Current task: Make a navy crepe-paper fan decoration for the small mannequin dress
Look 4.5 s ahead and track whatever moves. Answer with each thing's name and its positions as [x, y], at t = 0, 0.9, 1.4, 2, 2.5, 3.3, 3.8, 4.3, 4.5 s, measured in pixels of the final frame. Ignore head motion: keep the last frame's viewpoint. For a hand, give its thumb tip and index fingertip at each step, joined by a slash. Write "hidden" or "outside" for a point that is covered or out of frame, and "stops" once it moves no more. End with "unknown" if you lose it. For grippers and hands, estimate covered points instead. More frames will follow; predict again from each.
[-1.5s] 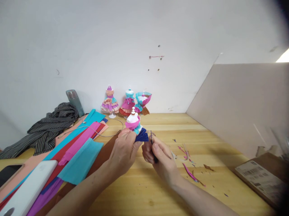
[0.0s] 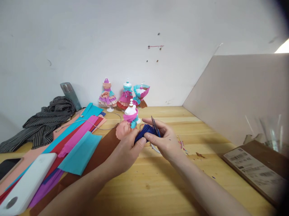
small black thread snips: [155, 127] [161, 121] [161, 124] [160, 126] [161, 126] [155, 131] stops
left hand: [144, 138]/[143, 145] [138, 129]/[134, 142] unknown
right hand: [143, 134]/[142, 121] [155, 126]/[150, 124] [150, 126]/[151, 125] [147, 127]/[148, 119] [148, 128]/[152, 131] [157, 132]/[153, 138] [154, 133]/[151, 138] [153, 134]/[150, 137] [153, 136]/[152, 140]

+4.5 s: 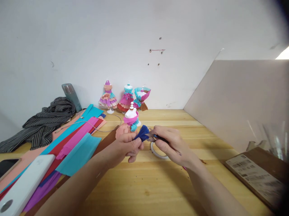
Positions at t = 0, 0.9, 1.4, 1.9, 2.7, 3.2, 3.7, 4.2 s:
navy pleated crepe paper: [143, 134] [144, 137] [144, 137] [139, 127] [127, 123] [128, 122] [130, 126] [132, 127]
small black thread snips: [156, 137] [157, 140] [160, 135] [156, 144] [147, 167] [143, 178] [145, 161] [136, 203]
left hand: [144, 138]/[140, 148] [145, 143]/[141, 153] [145, 141]/[140, 151] [138, 132]/[137, 140] [133, 131]/[128, 136] [133, 132]/[131, 136] [136, 135]/[133, 140] [137, 135]/[135, 141]
right hand: [154, 140]/[153, 144] [156, 142]/[159, 147] [161, 137]/[165, 145] [154, 139]/[160, 146] unknown

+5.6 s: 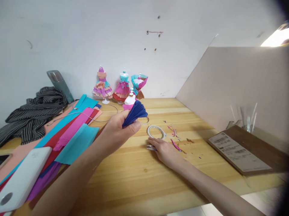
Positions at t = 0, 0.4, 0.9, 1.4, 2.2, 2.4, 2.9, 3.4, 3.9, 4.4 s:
navy pleated crepe paper: [135, 113] [137, 115] [143, 115] [134, 113] [138, 116] [138, 116] [141, 118] [145, 120] stops
small black thread snips: [153, 148] [176, 137] [163, 116] [155, 117] [158, 120] [157, 119] [166, 114] [161, 126] [166, 121] [163, 117]
left hand: [142, 123]/[139, 127] [143, 123]/[143, 127] [139, 119]/[140, 128] [140, 118]/[138, 122] [144, 124]/[141, 123] [143, 124]/[141, 126] [143, 124]/[142, 127] [142, 124]/[140, 132] [141, 124]/[140, 132] [140, 124]/[136, 133]
right hand: [157, 147]/[147, 144] [170, 135]/[163, 134] [145, 120]/[143, 99] [152, 114]/[149, 117] [158, 110]/[150, 115] [155, 111]/[151, 115] [164, 106]/[162, 87] [146, 132]/[143, 103] [149, 123]/[145, 108] [152, 119]/[149, 111]

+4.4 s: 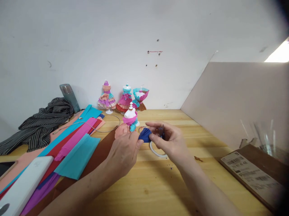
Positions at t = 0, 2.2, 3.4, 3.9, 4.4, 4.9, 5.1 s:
navy pleated crepe paper: [144, 136] [137, 155] [139, 140] [144, 138] [144, 137] [144, 138] [145, 140]
small black thread snips: [162, 132] [154, 149] [156, 142] [158, 136] [158, 137] [156, 139] [156, 140]
left hand: [139, 138]/[134, 147] [136, 145]/[140, 157] [135, 143]/[136, 150] [142, 141]/[147, 143] [141, 138]/[146, 143] [142, 139]/[138, 150] [145, 139]/[136, 150]
right hand: [150, 134]/[147, 125] [139, 152]/[139, 151] [140, 145]/[137, 126] [140, 139]/[140, 135] [141, 138]/[140, 133] [140, 145]/[137, 124] [142, 145]/[138, 133]

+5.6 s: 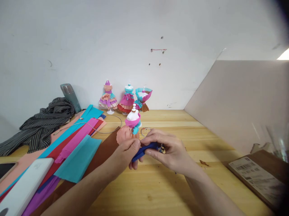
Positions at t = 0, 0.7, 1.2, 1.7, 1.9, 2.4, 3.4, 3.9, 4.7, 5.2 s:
navy pleated crepe paper: [145, 149] [150, 149] [147, 145] [147, 146] [148, 147] [148, 146] [144, 141] [145, 141] [140, 134] [137, 132]
small black thread snips: [161, 149] [160, 152] [160, 148] [162, 148] [161, 150] [161, 150] [163, 144] [161, 139] [156, 136] [150, 138]
left hand: [146, 139]/[143, 155] [145, 148]/[141, 166] [148, 144]/[136, 158] [148, 144]/[137, 157] [148, 143]/[139, 158] [149, 145]/[138, 159] [142, 146]/[142, 155] [142, 143]/[146, 150] [138, 135]/[133, 147] [135, 133]/[129, 147]
right hand: [144, 149]/[141, 145] [144, 151]/[140, 150] [143, 154]/[138, 133] [145, 155]/[139, 138] [145, 150]/[140, 145] [145, 148]/[141, 145] [145, 148]/[140, 131] [145, 143]/[143, 130] [154, 136]/[141, 126] [150, 135]/[141, 139]

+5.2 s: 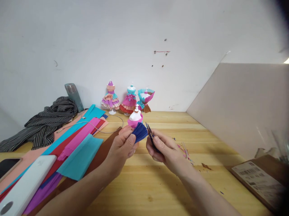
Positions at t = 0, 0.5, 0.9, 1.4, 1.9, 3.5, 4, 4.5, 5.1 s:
small black thread snips: [152, 138] [153, 141] [152, 141] [150, 137] [153, 135] [151, 139] [149, 136] [152, 137] [157, 132]
left hand: [138, 133]/[132, 146] [140, 133]/[135, 144] [140, 133]/[140, 144] [141, 134]/[135, 147] [139, 133]/[135, 146] unknown
right hand: [153, 135]/[144, 138] [153, 135]/[146, 145] [151, 136]/[148, 148] [149, 136]/[151, 149] [153, 134]/[147, 141] [151, 135]/[149, 147] [149, 137]/[150, 149] [151, 135]/[151, 146] [156, 136]/[149, 135]

